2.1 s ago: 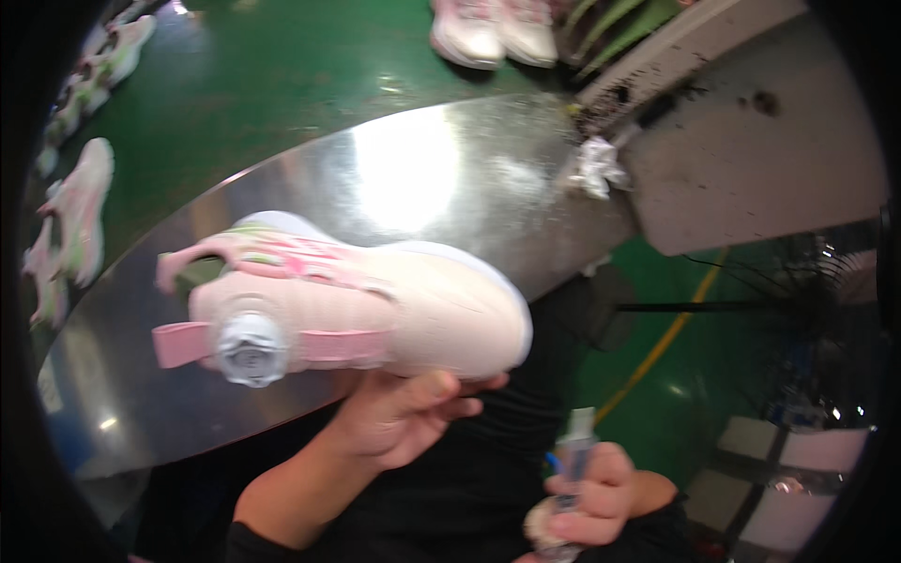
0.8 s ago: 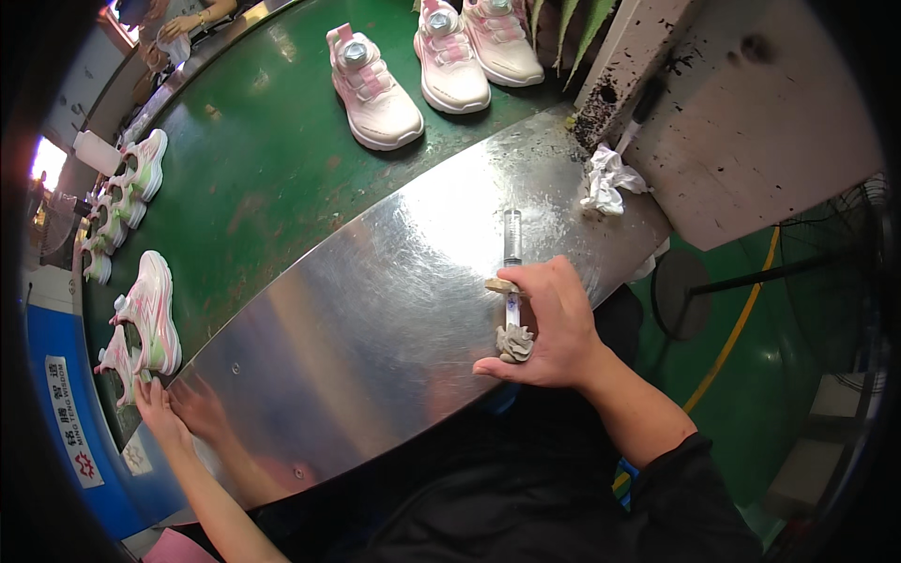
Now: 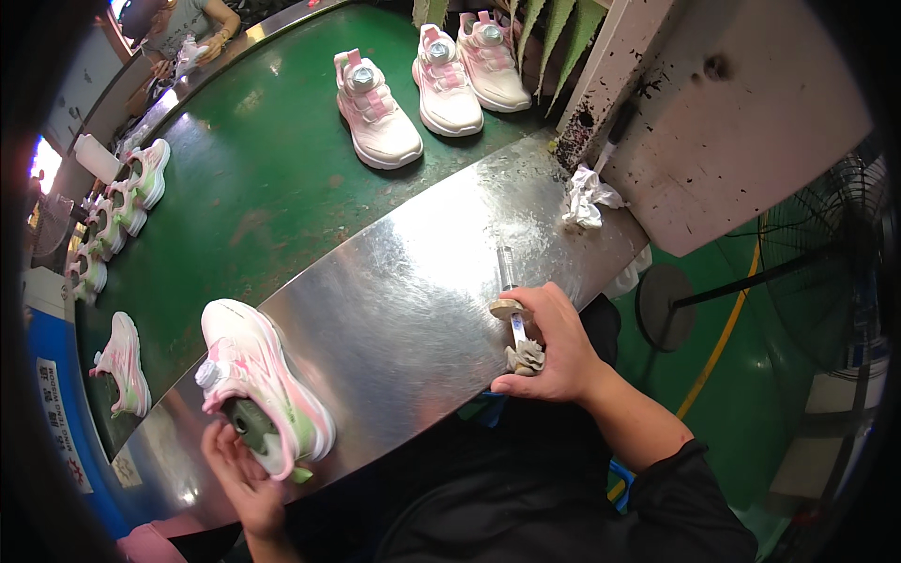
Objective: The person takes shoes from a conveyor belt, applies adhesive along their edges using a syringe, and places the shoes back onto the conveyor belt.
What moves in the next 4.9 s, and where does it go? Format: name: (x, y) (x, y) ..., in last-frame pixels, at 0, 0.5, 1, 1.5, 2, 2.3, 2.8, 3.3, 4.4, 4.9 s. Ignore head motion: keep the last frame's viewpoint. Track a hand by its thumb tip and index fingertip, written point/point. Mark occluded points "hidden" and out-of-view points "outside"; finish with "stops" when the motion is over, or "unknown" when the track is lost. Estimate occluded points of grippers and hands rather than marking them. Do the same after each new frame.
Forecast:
clear adhesive syringe: (512, 300) (542, 328) (456, 418) (393, 474) (389, 478) (401, 463) (409, 434) (426, 431) (485, 468) (481, 444)
pink and white sneaker: (263, 383) (269, 384) (294, 426) (312, 450) (310, 452) (288, 445) (280, 422) (281, 400) (312, 401) (325, 398)
left hand: (268, 464)/(211, 413) (227, 315)/(227, 303) (271, 412)/(249, 334) (310, 466)/(264, 378) (307, 470)/(264, 384) (280, 458)/(249, 365) (254, 416)/(250, 343) (225, 380)/(264, 321) (214, 341)/(250, 313) (210, 376)/(243, 362)
right hand: (492, 386)/(507, 295) (547, 405)/(542, 299) (712, 505)/(461, 420) (654, 539)/(401, 489) outside/(404, 496) (638, 549)/(416, 475) (610, 517)/(431, 439) (597, 500)/(448, 432) (620, 516)/(505, 471) (601, 508)/(490, 453)

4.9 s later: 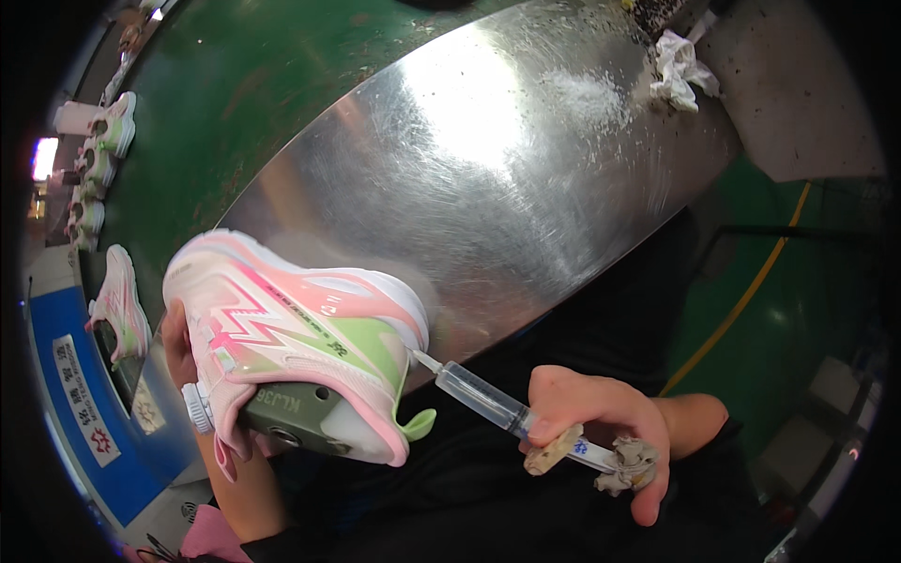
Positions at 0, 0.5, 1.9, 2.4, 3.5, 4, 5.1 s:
clear adhesive syringe: (518, 419) (472, 410) (539, 524) (638, 545) (606, 483) (601, 478) (586, 158)
pink and white sneaker: (293, 338) (284, 365) (351, 396) (384, 399) (395, 323) (388, 321) (334, 159)
left hand: (170, 316)/(211, 287) (230, 423)/(204, 379) (410, 494)/(420, 403) (478, 460)/(486, 373) (487, 397)/(516, 317) (477, 405)/(532, 329) (304, 280)/(330, 212)
right hand: (660, 529)/(530, 438) (593, 545)/(478, 427) outside/(541, 554) unknown

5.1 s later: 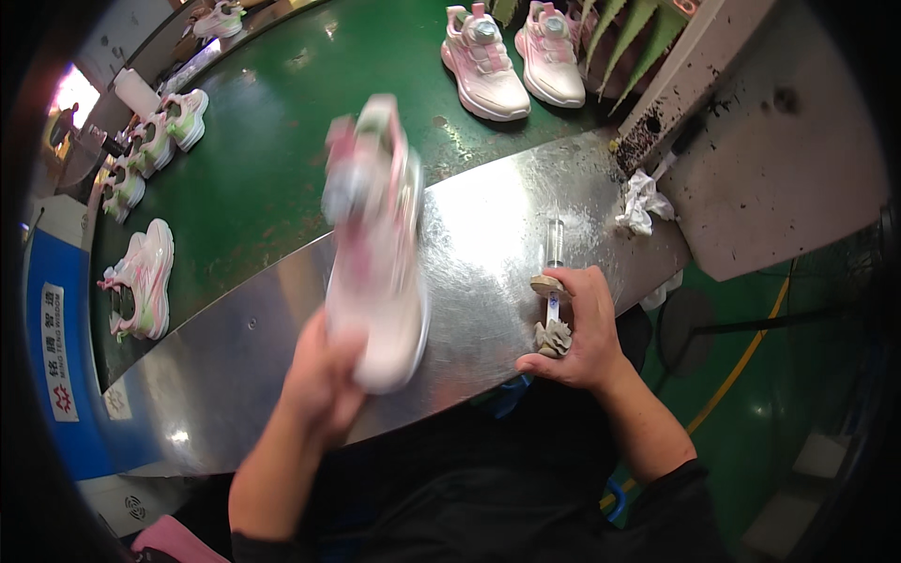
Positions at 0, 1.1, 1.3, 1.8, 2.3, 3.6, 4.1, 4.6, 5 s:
clear adhesive syringe: (553, 274) (545, 278) (545, 278) (591, 294) (569, 351) (403, 490) (409, 473) (437, 435) (448, 430)
pink and white sneaker: (377, 251) (432, 85) stops
pink and white sneaker: (151, 279) (146, 288) (180, 323) (279, 350) (271, 374) (104, 418) (112, 411) (226, 387) (276, 366)
left hand: (355, 332)/(370, 289) (152, 306)/(128, 291) (180, 361)/(153, 329) (205, 328)/(207, 310) (219, 307)/(249, 248) (309, 459)/(264, 355) (272, 439)/(244, 324) (243, 392)/(255, 299) (219, 353)/(280, 286)
right hand: (511, 369)/(547, 280) (504, 359)/(547, 276) (509, 361)/(551, 276) (567, 367)/(584, 271) (594, 476)/(567, 326) outside/(424, 519) outside/(432, 504) (632, 538)/(461, 446) (625, 518)/(473, 433)

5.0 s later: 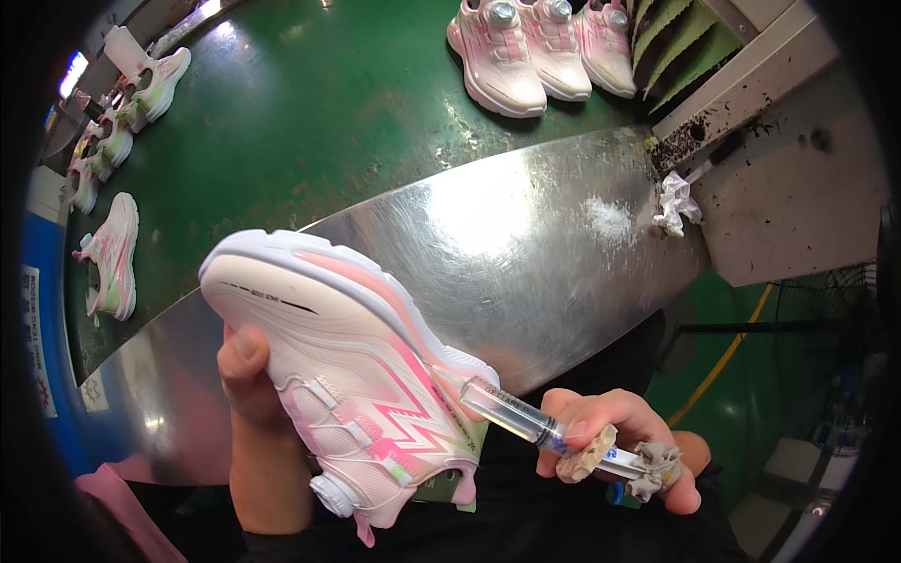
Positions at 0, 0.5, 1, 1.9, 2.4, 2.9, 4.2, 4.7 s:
clear adhesive syringe: (542, 429) (558, 456) (561, 453) (535, 430) (513, 440) (517, 458) (651, 508) (635, 499)
pink and white sneaker: (355, 369) (359, 357) (349, 359) (309, 378) (300, 406) (345, 427) (453, 407) (467, 385)
left hand: (247, 345)/(327, 256) (225, 291)/(283, 251) (224, 275)/(278, 244) (253, 429)/(231, 378) (258, 466)/(214, 404) (341, 528)/(321, 459) (529, 463)/(533, 381) (533, 430)/(542, 354)
right hand: (711, 496)/(576, 431) (695, 514)/(585, 465) (688, 506)/(589, 462) (626, 521)/(551, 440) (597, 539)/(525, 453) (589, 562)/(538, 473) outside/(675, 536) outside/(641, 541)

